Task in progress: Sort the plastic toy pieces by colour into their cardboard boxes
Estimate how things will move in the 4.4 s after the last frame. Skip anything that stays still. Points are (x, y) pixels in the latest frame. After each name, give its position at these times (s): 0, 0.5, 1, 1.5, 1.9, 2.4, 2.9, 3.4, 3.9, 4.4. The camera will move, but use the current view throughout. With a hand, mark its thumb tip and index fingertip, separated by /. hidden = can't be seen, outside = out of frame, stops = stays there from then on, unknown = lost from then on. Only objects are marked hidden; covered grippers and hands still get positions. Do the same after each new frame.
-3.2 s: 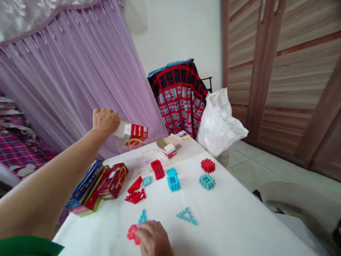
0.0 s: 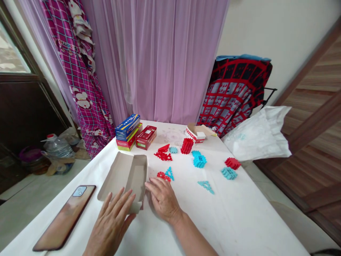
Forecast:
red cardboard box with flip lid: (136, 182) (138, 178) (146, 170) stops
red round gear piece: (167, 179) (167, 179) (167, 179) (167, 179) (167, 179) (167, 180) (168, 182) (170, 184) (146, 181) (146, 181)
left hand: (132, 212)/(136, 197) (131, 202)/(137, 197) (138, 189)/(143, 185) (140, 189)/(145, 184) (140, 188)/(146, 185) (140, 189)/(146, 185) stops
right hand: (153, 192)/(144, 183) (154, 192)/(147, 180) (172, 187)/(167, 178) (179, 181)/(175, 178) (174, 182)/(171, 178) (167, 182)/(167, 181) (168, 183)/(169, 178) (170, 179)/(171, 181) (157, 165)/(154, 165) (162, 178)/(162, 176)

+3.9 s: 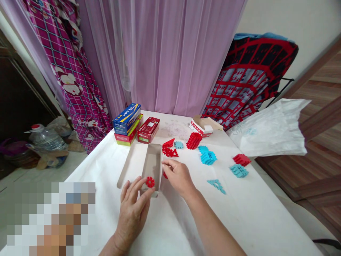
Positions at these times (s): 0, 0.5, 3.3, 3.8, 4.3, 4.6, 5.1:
red round gear piece: (165, 175) (167, 174) (152, 163) stops
stack of solid red square pieces: (241, 160) (241, 160) (239, 155) (240, 155) (207, 156) (191, 167) (192, 166)
right hand: (165, 165)/(161, 165) (168, 177)/(168, 175) (235, 162)/(234, 151) (238, 161)/(233, 154) (204, 165)/(195, 153) (190, 176)/(183, 159) (197, 141)/(198, 130)

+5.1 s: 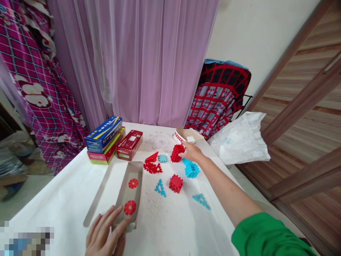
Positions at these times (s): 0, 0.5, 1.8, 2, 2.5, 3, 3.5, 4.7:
bunch of red lattice square pieces: (178, 149) (176, 150) (143, 173) (136, 182) (134, 172) (134, 178) stops
right hand: (180, 154)/(181, 142) (174, 152)/(179, 146) (140, 182)/(136, 166) (134, 192)/(129, 172) (133, 182)/(128, 164) (165, 174)/(160, 176) (174, 190)/(174, 174) (181, 157)/(174, 146)

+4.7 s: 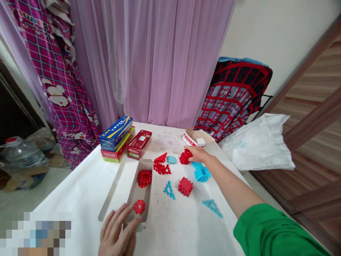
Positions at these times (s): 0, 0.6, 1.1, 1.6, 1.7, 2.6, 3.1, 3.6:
stack of solid red square pieces: (185, 187) (185, 187) (185, 187) (185, 187) (185, 185) (139, 205) (137, 212) (137, 212)
bunch of red lattice square pieces: (186, 155) (147, 181) (142, 192) stops
left hand: (127, 228)/(138, 220) (127, 230)/(140, 220) (127, 230)/(140, 220) (128, 229)/(139, 220) (128, 229)/(140, 220) (129, 230)/(128, 218) (130, 229)/(129, 218) (130, 228)/(131, 216)
right hand: (191, 159)/(184, 147) (146, 200)/(138, 178) (158, 182)/(152, 181) (185, 190)/(185, 174) (185, 192)/(184, 177) (138, 218)/(138, 194) (188, 179)/(185, 177) (185, 193)/(185, 184)

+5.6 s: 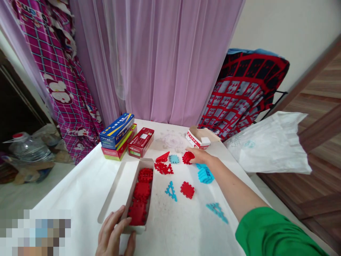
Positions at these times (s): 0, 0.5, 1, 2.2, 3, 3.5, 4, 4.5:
bunch of red lattice square pieces: (188, 157) (169, 166) (142, 186) (141, 190) stops
bunch of red lattice square pieces: hidden hidden (186, 161) (186, 161) (186, 161) (187, 158) (187, 159) (160, 177)
right hand: (191, 161)/(185, 151) (172, 175)/(165, 158) (141, 198)/(138, 175) (182, 196)/(182, 180) (175, 178)/(170, 174) (191, 163)/(184, 152) (190, 163)/(185, 152) (162, 188)/(154, 173)

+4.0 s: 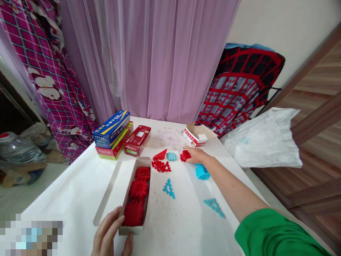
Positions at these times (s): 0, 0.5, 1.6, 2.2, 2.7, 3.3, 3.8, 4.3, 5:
bunch of red lattice square pieces: (185, 156) (159, 175) (134, 211) stops
right hand: (188, 160)/(183, 149) (160, 187)/(152, 172) (137, 216)/(134, 189) (176, 168)/(174, 165) (163, 174)/(165, 164) (161, 169)/(162, 164) (164, 169)/(166, 165) (164, 170)/(165, 169) (166, 167)/(164, 167)

